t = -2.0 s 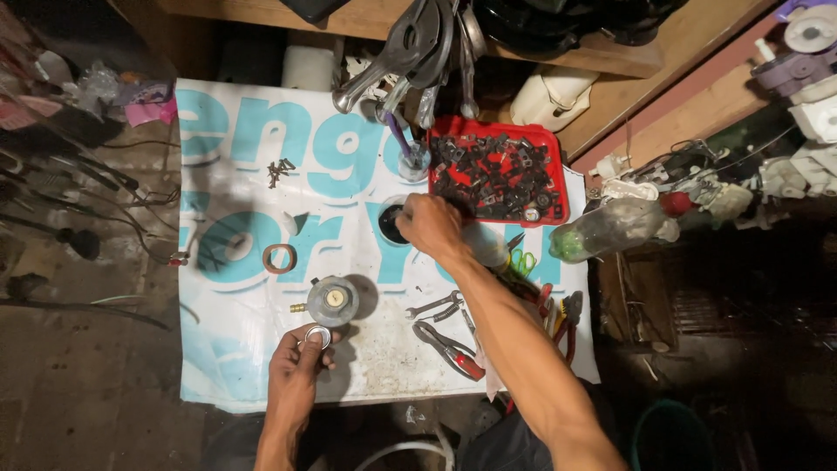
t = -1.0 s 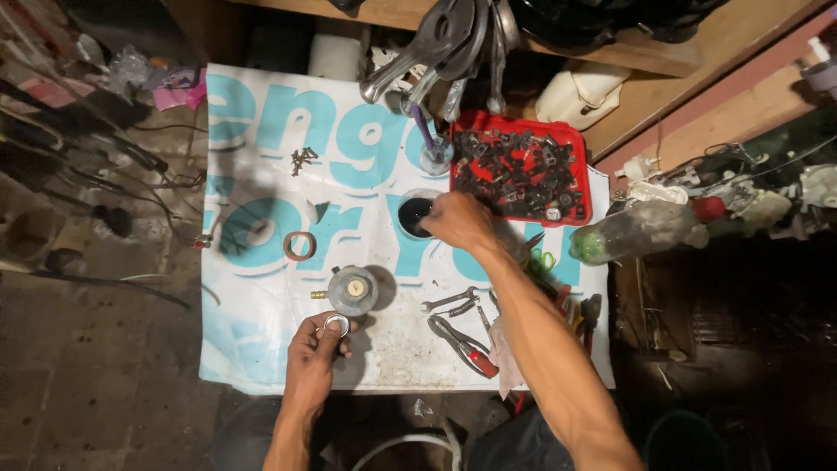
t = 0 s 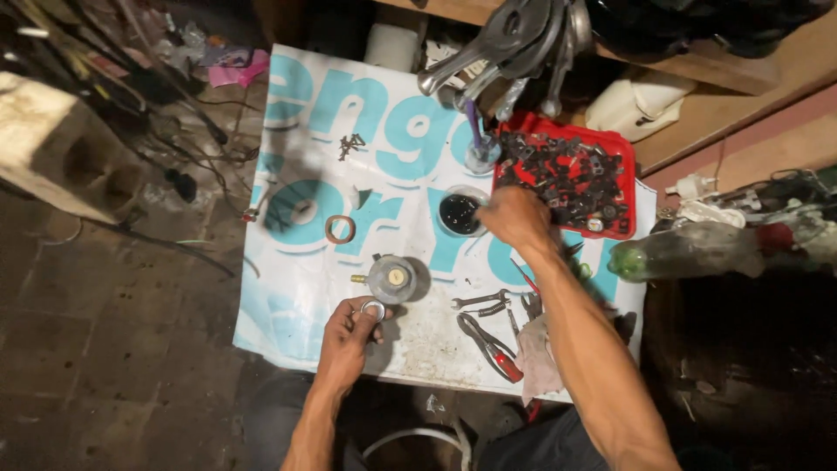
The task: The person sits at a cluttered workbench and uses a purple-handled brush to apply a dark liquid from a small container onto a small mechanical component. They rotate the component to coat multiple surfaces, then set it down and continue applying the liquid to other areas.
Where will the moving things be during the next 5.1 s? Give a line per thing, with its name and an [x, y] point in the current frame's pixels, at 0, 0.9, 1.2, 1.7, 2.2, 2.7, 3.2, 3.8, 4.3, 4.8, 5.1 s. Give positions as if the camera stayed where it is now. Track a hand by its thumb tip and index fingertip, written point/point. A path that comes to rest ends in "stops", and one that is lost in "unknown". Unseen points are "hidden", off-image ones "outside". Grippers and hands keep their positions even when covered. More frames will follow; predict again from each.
round grey gas regulator with brass nozzle: [391, 280] [400, 286] [401, 286] [399, 287] [401, 285] [401, 284] [401, 284] [399, 284] [399, 284] [387, 274] [375, 275]
purple-handled paintbrush: [475, 127] [475, 127] [475, 127] [475, 127] [475, 127] [475, 127] [475, 127] [475, 127] [476, 125] [519, 139] [541, 155]
thin metal stirrer: [475, 217] [483, 208] [464, 219] [473, 222] [485, 203] [485, 197] [487, 202] stops
left hand: [375, 307]/[379, 307] [382, 310]/[387, 307] [382, 309]/[388, 307] [382, 310]/[387, 308] [383, 309]/[388, 307] [382, 308]/[388, 306] [382, 308]/[389, 307] [381, 307]/[387, 306] [380, 308]/[388, 303] [369, 303]/[378, 304] [352, 301]/[363, 303]
right hand: [481, 213]/[496, 218] [484, 215]/[492, 218] [469, 218]/[475, 218] [475, 219]/[482, 218] [490, 207]/[494, 207] [489, 200]/[491, 197] [491, 202]/[492, 202] [488, 204]/[496, 203] [463, 144]/[482, 132] [517, 140]/[519, 138] [558, 159]/[555, 153]

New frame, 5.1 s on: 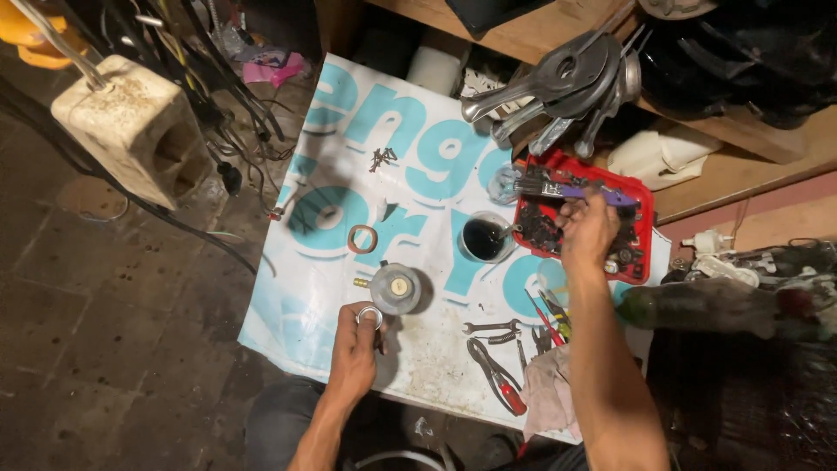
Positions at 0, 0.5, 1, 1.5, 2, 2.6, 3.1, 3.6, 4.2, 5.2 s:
purple-handled paintbrush: [570, 192] [513, 224] [503, 229] [504, 226] [499, 234] [503, 226] [497, 233] [508, 231] [504, 228] [550, 224]
right hand: [585, 198]/[583, 192] [505, 229]/[505, 225] [493, 233]/[495, 231] [493, 232]/[495, 230] [491, 240]/[492, 237] [492, 233]/[494, 231] [484, 238]/[490, 238] [496, 242]/[497, 235] [491, 237]/[492, 233] [552, 221]/[550, 219]

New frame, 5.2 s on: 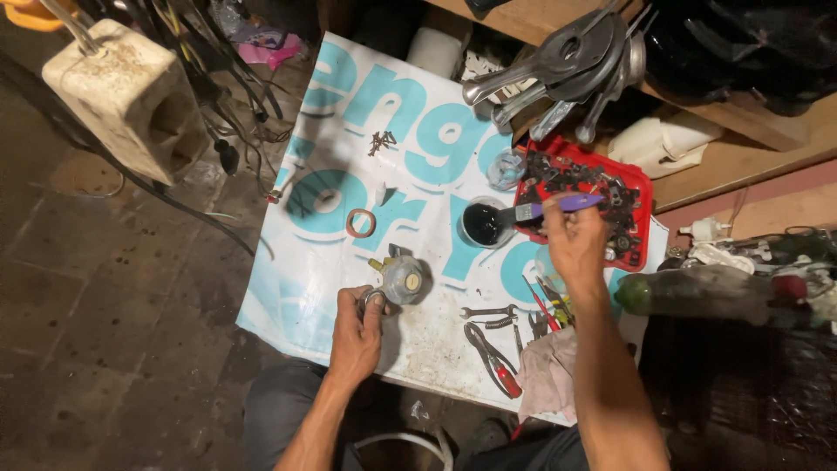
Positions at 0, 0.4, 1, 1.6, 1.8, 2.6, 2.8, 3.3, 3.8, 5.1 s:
round grey gas regulator with brass nozzle: [403, 280] [403, 281] [408, 283] [404, 278] [400, 284] [432, 309] [433, 313] [436, 317] [438, 316] [421, 304]
purple-handled paintbrush: [549, 208] [559, 201] [531, 220] [520, 222] [533, 224] [522, 312] [504, 316] [517, 307] [511, 304] [473, 323]
left hand: [376, 296]/[375, 297] [377, 296]/[375, 298] [376, 300]/[375, 302] [375, 301]/[373, 300] [372, 301]/[372, 302] [402, 322]/[398, 314] [404, 323]/[400, 318] [408, 324]/[404, 322] [406, 322]/[403, 321] [395, 312]/[390, 315]
right hand: [551, 205]/[549, 203] [558, 196]/[557, 197] [522, 212]/[522, 214] [516, 220]/[518, 221] [529, 220]/[532, 221] [543, 310]/[537, 305] [518, 313]/[514, 308] [530, 304]/[528, 301] [524, 300]/[518, 300] [472, 322]/[477, 320]

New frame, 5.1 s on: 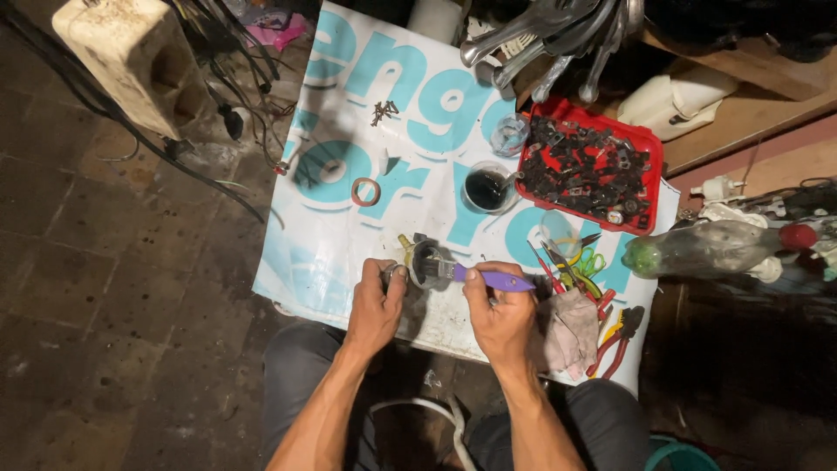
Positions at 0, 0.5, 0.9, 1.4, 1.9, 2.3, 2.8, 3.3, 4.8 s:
round grey gas regulator with brass nozzle: [425, 263] [425, 263] [423, 264] [419, 264] [420, 262] [423, 267] [419, 265] [419, 263] [436, 290]
purple-handled paintbrush: [473, 275] [479, 273] [477, 290] [479, 289] [508, 288] [480, 268] [465, 285] [488, 299] [540, 277]
left hand: [400, 270]/[396, 275] [400, 270]/[396, 276] [392, 265]/[394, 275] [386, 262]/[393, 277] [385, 262]/[393, 275] [398, 272]/[397, 280] [394, 267]/[395, 277] [382, 259]/[390, 274] [402, 274]/[401, 285]
right hand: [472, 274]/[477, 272] [478, 267]/[482, 267] [477, 286]/[480, 285] [483, 286]/[484, 282] [513, 286]/[512, 283] [477, 264]/[481, 263] [463, 280]/[468, 278] [487, 299]/[491, 294] [549, 270]/[546, 267]

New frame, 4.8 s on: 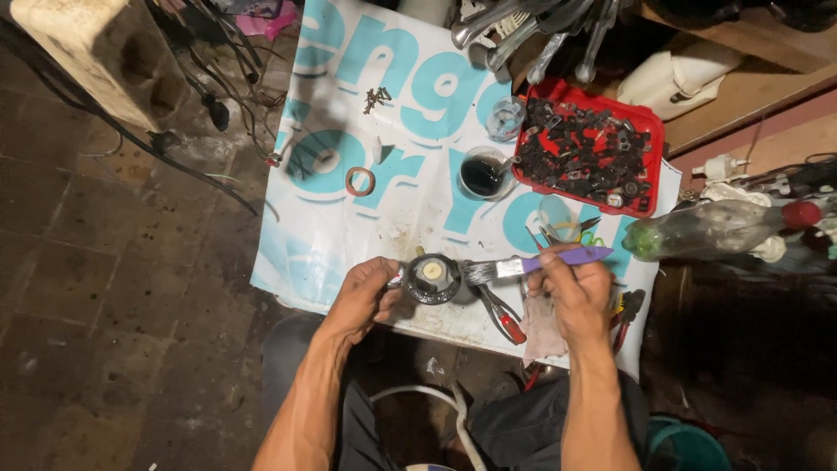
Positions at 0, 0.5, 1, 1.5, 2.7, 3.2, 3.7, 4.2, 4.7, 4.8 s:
round grey gas regulator with brass nozzle: [432, 279] [439, 293] [438, 300] [436, 287] [439, 298] [444, 312] stops
purple-handled paintbrush: [536, 263] [539, 267] [527, 277] [528, 289] [538, 279] [521, 272] [526, 273] [534, 276] [520, 275] [518, 274]
left hand: [397, 264]/[395, 274] [407, 270]/[405, 283] [408, 273]/[406, 287] [402, 269]/[402, 281] [407, 275]/[403, 286] [411, 286]/[411, 294] [412, 288]/[414, 295] [414, 293]/[416, 296] stops
right hand: [544, 256]/[542, 253] [547, 255]/[543, 256] [537, 263]/[534, 260] [537, 279]/[535, 279] [548, 268]/[547, 265] [533, 262]/[531, 262] [541, 260]/[539, 262] [545, 263]/[543, 266] [523, 262]/[521, 268] [520, 265]/[519, 270]

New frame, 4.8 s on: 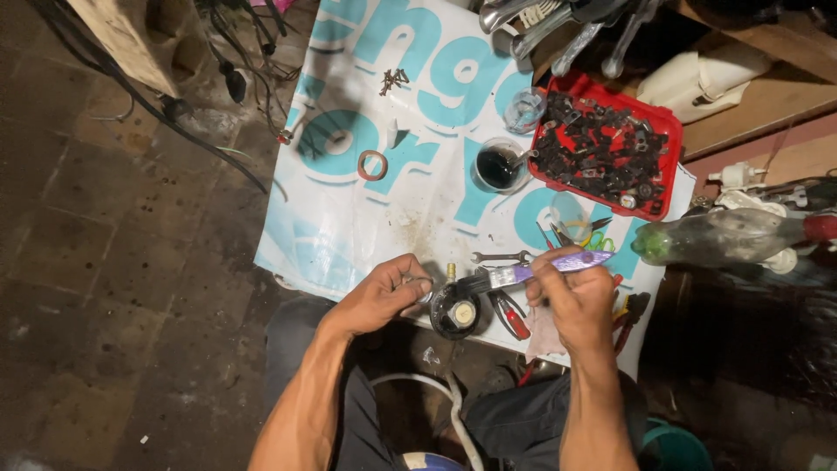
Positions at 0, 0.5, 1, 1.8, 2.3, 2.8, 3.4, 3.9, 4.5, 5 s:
round grey gas regulator with brass nozzle: [454, 310] [450, 308] [448, 298] [447, 265] [447, 265] [447, 266] [449, 263] [446, 270] stops
purple-handled paintbrush: [534, 271] [522, 276] [543, 271] [527, 307] [543, 304] [542, 306] [564, 307] [551, 305] [517, 302] [540, 295]
left hand: [426, 286]/[425, 290] [424, 284]/[421, 291] [421, 277]/[420, 283] [412, 257]/[405, 269] [412, 259]/[405, 269] [411, 260]/[405, 270] [411, 261]/[406, 270] [424, 287]/[412, 284] [429, 304]/[415, 302] [429, 306]/[416, 306]
right hand: [537, 262]/[535, 267] [528, 267]/[528, 267] [549, 262]/[549, 266] [537, 305]/[535, 302] [546, 302]/[546, 301] [548, 305]/[547, 305] [576, 307]/[574, 305] [558, 302]/[560, 299] [521, 298]/[523, 294] [549, 288]/[548, 289]

